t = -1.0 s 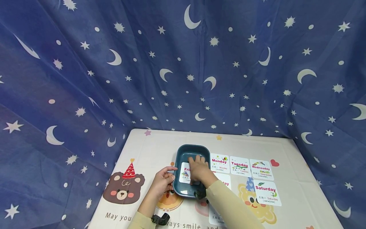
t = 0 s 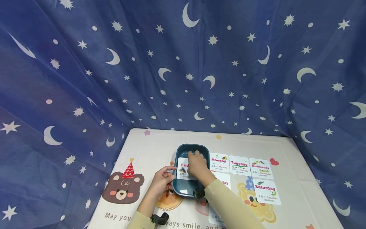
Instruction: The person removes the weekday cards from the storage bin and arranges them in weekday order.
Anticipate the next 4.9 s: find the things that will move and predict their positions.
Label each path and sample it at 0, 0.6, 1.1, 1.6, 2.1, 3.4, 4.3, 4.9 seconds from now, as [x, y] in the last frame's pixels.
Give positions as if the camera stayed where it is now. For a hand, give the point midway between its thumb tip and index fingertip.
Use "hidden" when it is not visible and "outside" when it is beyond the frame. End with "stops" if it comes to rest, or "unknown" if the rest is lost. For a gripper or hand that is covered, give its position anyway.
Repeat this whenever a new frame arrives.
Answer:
white Friday flashcard: [187, 169] [186, 166] [186, 165] [190, 164] [200, 166] [230, 182] [245, 188] hidden
right hand: [188, 162] [187, 156] [188, 156] [193, 156] [203, 158] [232, 173] [245, 179] unknown

